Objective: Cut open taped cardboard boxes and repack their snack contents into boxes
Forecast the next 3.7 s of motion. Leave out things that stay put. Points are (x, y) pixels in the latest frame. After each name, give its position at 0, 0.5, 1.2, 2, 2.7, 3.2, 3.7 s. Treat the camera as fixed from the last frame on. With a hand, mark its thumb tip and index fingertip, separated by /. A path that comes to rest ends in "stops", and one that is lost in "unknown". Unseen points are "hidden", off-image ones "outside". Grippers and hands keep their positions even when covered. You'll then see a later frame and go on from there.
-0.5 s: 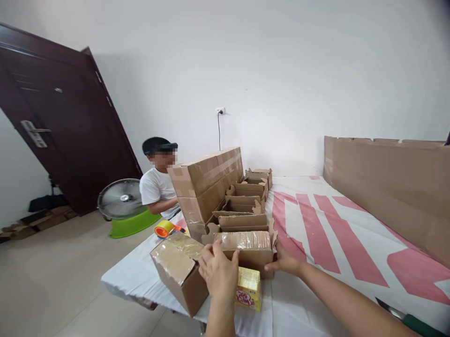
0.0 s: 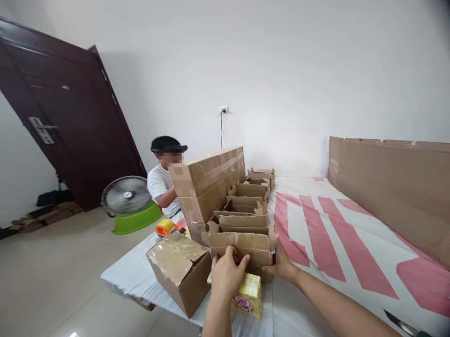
open brown cardboard box: (243, 251) (239, 253) (235, 248) (242, 229) (243, 217) stops
yellow snack box: (242, 294) (242, 294) (242, 294) (242, 294) (242, 294) (242, 291) (266, 254)
left hand: (245, 255)/(239, 259) (249, 258)/(243, 268) (238, 258)/(241, 264) (241, 257)/(240, 259) (240, 256)/(240, 257) (244, 253)/(244, 255) (253, 244)/(251, 241)

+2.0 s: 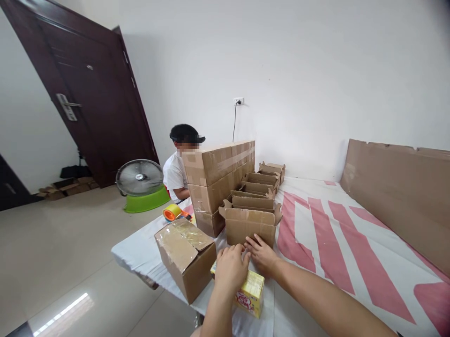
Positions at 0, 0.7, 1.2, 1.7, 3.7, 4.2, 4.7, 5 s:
open brown cardboard box: (250, 225) (253, 211) stops
yellow snack box: (243, 291) (243, 291) (245, 287) (271, 254) (251, 229) stops
taped brown cardboard box: (186, 257) (186, 257) (186, 257) (186, 257) (179, 248) (181, 252) (211, 243) (251, 263)
left hand: (246, 253)/(245, 254) (246, 252)/(245, 252) (250, 249)/(250, 251) (259, 240)/(257, 238) (188, 251)/(186, 246) unknown
right hand: (252, 264)/(243, 253) (254, 254)/(249, 249) unknown

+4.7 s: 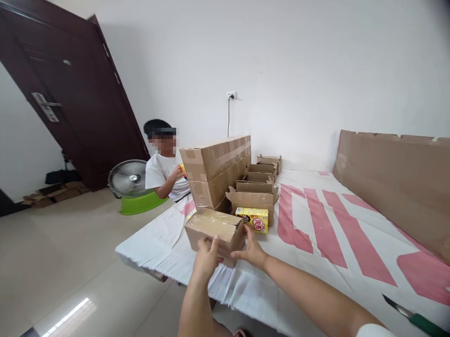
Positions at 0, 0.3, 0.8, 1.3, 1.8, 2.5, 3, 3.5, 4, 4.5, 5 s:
taped brown cardboard box: (215, 234) (255, 248) (365, 289) (370, 287) (368, 286) (368, 290) (368, 289) (368, 288) (371, 289) (366, 292) (356, 286)
green utility knife: (418, 321) (418, 321) (418, 321) (446, 331) (396, 255) (354, 255) (362, 259) (424, 298) outside outside outside
right hand: (229, 256)/(244, 224) (276, 262)/(286, 226) outside/(402, 285) (442, 331)/(425, 309) (404, 264)/(381, 242) (359, 258)/(339, 249) (369, 262)/(347, 252) unknown

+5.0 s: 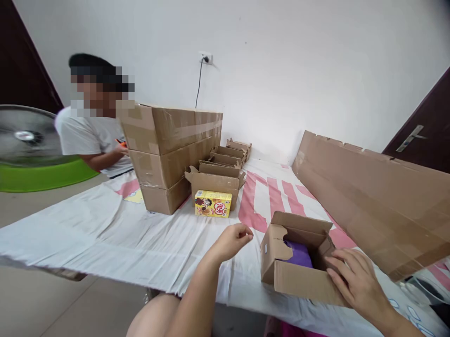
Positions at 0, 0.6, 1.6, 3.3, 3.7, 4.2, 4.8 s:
taped brown cardboard box: (299, 259) (302, 265) (299, 264) (304, 262) (299, 263) (302, 265) (304, 267)
left hand: (253, 239)/(254, 242) (266, 256)/(264, 247) (249, 250)/(254, 244) (294, 264)/(293, 268) (283, 260)/(291, 251) (281, 263)/(285, 232) (284, 272)/(282, 229)
right hand: (329, 270)/(325, 259) (339, 264)/(334, 261) (340, 262)/(341, 255) (435, 318)/(442, 318) (401, 293)/(401, 293) (328, 251)/(325, 249) (294, 252)/(301, 257)

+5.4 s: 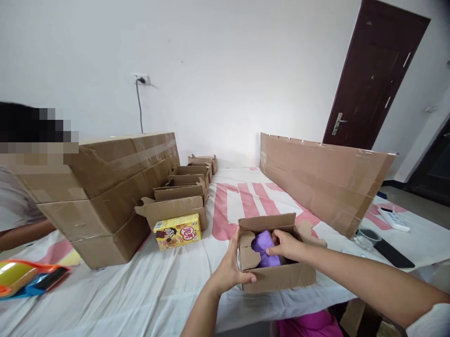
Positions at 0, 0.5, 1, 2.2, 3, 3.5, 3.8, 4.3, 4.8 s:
taped brown cardboard box: (276, 256) (247, 249) (195, 253) (195, 253) (195, 253) (195, 253) (195, 253) (200, 247) (197, 238)
purple soft packet: (266, 249) (288, 217) (276, 256) (263, 214) (261, 220) (263, 226) (260, 240) stops
left hand: (255, 279)/(239, 226) (224, 264)/(214, 225) (158, 258)/(151, 242) (256, 229)/(248, 216) (255, 240)/(249, 221) (259, 249)/(251, 228) (254, 280)/(244, 255) (222, 278)/(203, 269) (206, 264)/(181, 262)
right hand: (267, 252)/(270, 242) (298, 213)/(298, 207) (285, 247)/(283, 246) (269, 226)/(271, 215) (264, 226)/(269, 223) (268, 224)/(271, 218) (266, 230)/(263, 223) stops

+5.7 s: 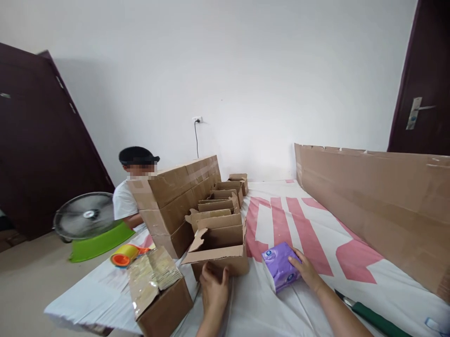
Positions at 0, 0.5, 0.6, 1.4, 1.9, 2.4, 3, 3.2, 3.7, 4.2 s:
taped brown cardboard box: (218, 249) (213, 251) (212, 252) (212, 242) (213, 233) stops
purple soft packet: (282, 266) (282, 266) (281, 266) (281, 266) (281, 266) (279, 266) (253, 261) (240, 263) (219, 256) (205, 256)
left hand: (223, 267)/(208, 262) (234, 263)/(204, 264) (231, 265)/(201, 266) (225, 256)/(198, 250) (224, 247)/(202, 242) (273, 270)/(265, 259) (249, 261)/(242, 245) (235, 261)/(230, 248) (227, 262)/(209, 254) (215, 258)/(189, 259)
right hand: (289, 255)/(286, 248) (289, 255)/(285, 248) (289, 255)/(285, 248) (288, 254)/(285, 249) (288, 255)/(285, 250) (287, 254)/(288, 255) (274, 279)/(267, 258) (258, 292)/(255, 261) (228, 295)/(228, 265) (235, 285)/(232, 274)

